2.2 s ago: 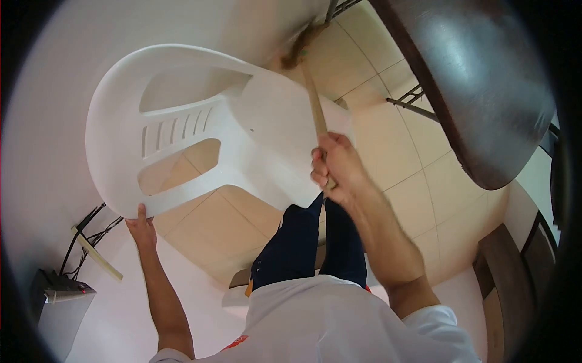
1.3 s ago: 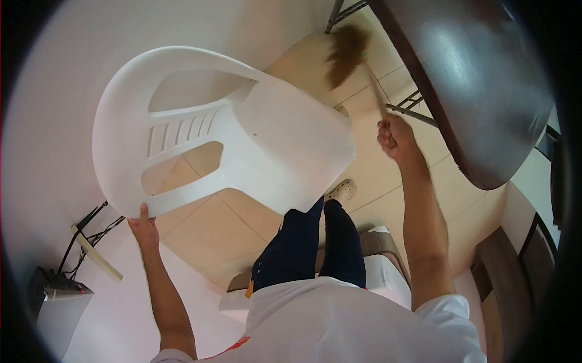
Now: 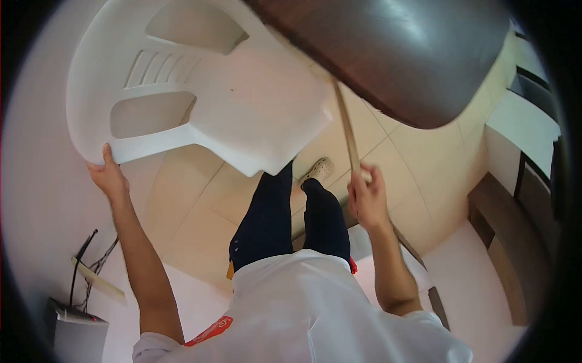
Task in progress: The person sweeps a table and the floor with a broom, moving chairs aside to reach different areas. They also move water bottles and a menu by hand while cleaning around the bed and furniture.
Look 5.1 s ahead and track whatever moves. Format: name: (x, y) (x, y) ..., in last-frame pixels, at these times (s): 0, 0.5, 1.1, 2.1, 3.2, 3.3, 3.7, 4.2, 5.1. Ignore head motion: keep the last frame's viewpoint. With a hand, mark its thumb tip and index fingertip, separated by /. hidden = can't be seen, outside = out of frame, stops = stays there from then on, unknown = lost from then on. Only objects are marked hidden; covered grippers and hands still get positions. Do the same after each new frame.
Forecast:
straw broom with wooden handle: (343, 109) (364, 180) (445, 106) (385, 67) (426, 24) (408, 43) (408, 127) (465, 73) (476, 145)
white plastic armchair: (209, 95) (190, 111) (336, 116) stops
left hand: (106, 146)/(97, 144) (103, 144)/(90, 146) (429, 93)/(413, 44) unknown
right hand: (355, 173)/(357, 169) (378, 254)/(378, 250) (435, 159)/(434, 157) (394, 113)/(389, 108) (408, 49)/(408, 46) (408, 64)/(405, 60) (435, 225)/(431, 222) (455, 84)/(454, 86) (459, 181)/(457, 180)

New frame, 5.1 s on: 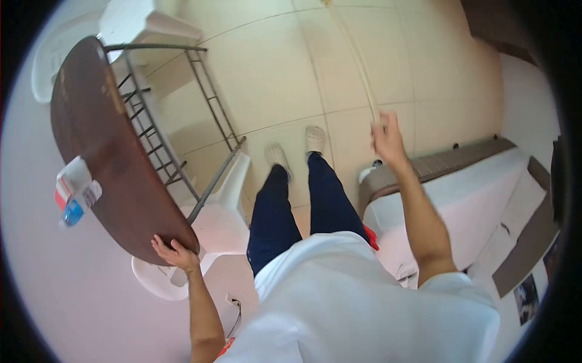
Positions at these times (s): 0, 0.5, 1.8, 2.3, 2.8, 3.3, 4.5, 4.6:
straw broom with wooden handle: (351, 47) (357, 188) (364, 56) (416, 127) (480, 138) (486, 84) (505, 142) (501, 122)
left hand: (173, 240)/(157, 236) (173, 239)/(155, 235) (187, 230)/(179, 221) (287, 206)/(273, 193) (364, 172)/(352, 163) (432, 103)/(421, 99) (488, 60)/(482, 54) (503, 69)/(498, 62)
right hand: (374, 126)/(377, 120) (350, 214)/(350, 215) (353, 106)/(350, 106) (396, 127)/(390, 128) (465, 177)/(465, 176) (482, 122)/(477, 118) (499, 143)/(497, 145) (494, 124)/(492, 125)

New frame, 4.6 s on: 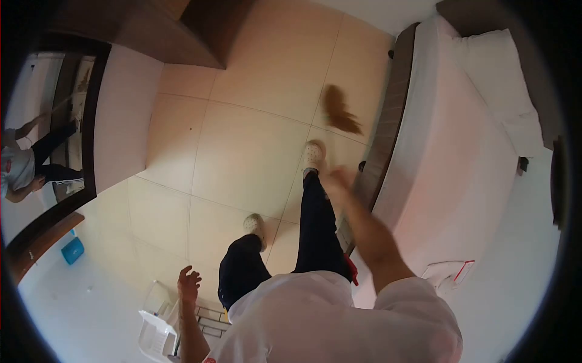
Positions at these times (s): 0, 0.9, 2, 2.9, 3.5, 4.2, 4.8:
straw broom with wooden handle: (336, 132) (292, 112) (231, 72) (147, 154) (150, 151) (128, 164) (165, 137)
left hand: (197, 275)/(193, 267) (253, 270)/(247, 262) (253, 185)/(243, 178) (198, 302)/(198, 297) (204, 296)/(205, 293) (203, 269)/(208, 267) (186, 278)/(193, 275)
right hand: (323, 175)/(326, 177) (304, 149)/(305, 149) (277, 80)/(275, 82) (175, 178)/(180, 176) (166, 163)/(169, 157) (142, 163)/(143, 158) (171, 145)/(172, 145)

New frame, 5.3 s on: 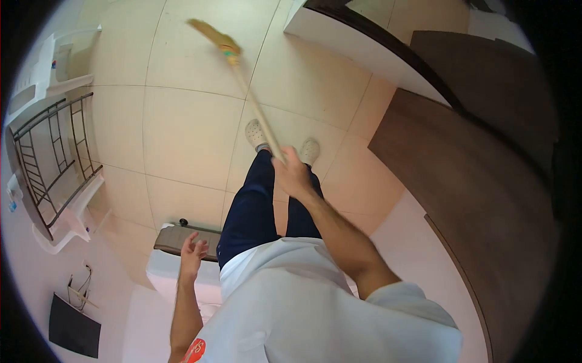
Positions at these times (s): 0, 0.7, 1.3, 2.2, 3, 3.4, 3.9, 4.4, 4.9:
straw broom with wooden handle: (247, 91) (225, 51) (192, 63) (168, 86) (132, 208) (115, 33) (156, 186) (177, 7) (142, 225)
left hand: (201, 242)/(198, 234) (196, 236)/(195, 229) (200, 238)/(199, 232) (233, 247)/(233, 242) (181, 234)/(185, 229) (243, 254)/(246, 250) (308, 238)/(308, 235) (328, 236)/(326, 231) (292, 237)/(292, 232)
right hand: (275, 159)/(282, 151) (263, 123)/(267, 115) (204, 60)/(206, 62) (204, 60)/(204, 59) (145, 208)/(149, 200) (134, 25)/(136, 23) (196, 198)/(201, 194) outside (176, 247)/(180, 247)

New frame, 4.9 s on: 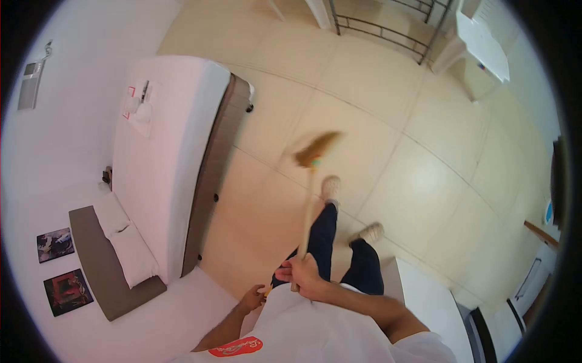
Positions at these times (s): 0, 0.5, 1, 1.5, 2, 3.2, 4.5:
straw broom with wooden handle: (310, 195) (366, 144) (304, 44) (334, 34) (411, 37) (364, 25) (436, 63)
white plastic armchair: (315, 9) (315, 9) (315, 9) (315, 9) (315, 9) outside outside
left hand: (265, 293)/(265, 287) (232, 253)/(232, 250) (244, 237)/(245, 233) (267, 254)/(279, 249) (264, 84)/(265, 87) outside (357, 29)/(351, 30)
right hand: (293, 258)/(291, 260) (383, 185)/(385, 180) (313, 83)/(320, 83) (345, 53)/(345, 56) (409, 56)/(416, 60) (348, 31)/(353, 35) (437, 87)/(437, 89)

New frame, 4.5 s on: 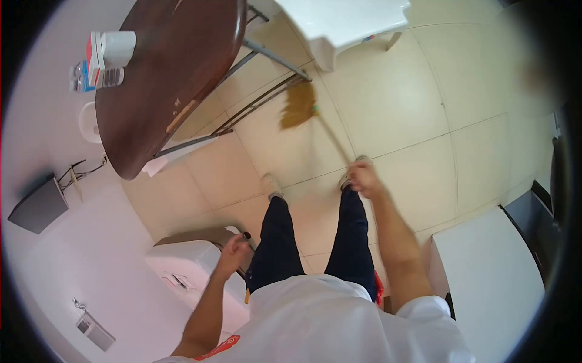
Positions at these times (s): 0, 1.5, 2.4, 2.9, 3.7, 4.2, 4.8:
straw broom with wooden handle: (326, 127) (471, 29) outside outside outside (398, 8) outside
white plastic armchair: (341, 16) outside (369, 57) (371, 73) (343, 25) (367, 66) outside
left hand: (246, 246)/(242, 237) (342, 57)/(354, 67) (372, 135)/(368, 139) (369, 142)/(367, 149) (356, 111)/(366, 118) (365, 157)/(373, 163) (340, 59)/(351, 66)
right hand: (349, 168)/(350, 167) (508, 88)/(508, 92) outside outside outside (453, 24)/(456, 30) (517, 53)/(513, 55)

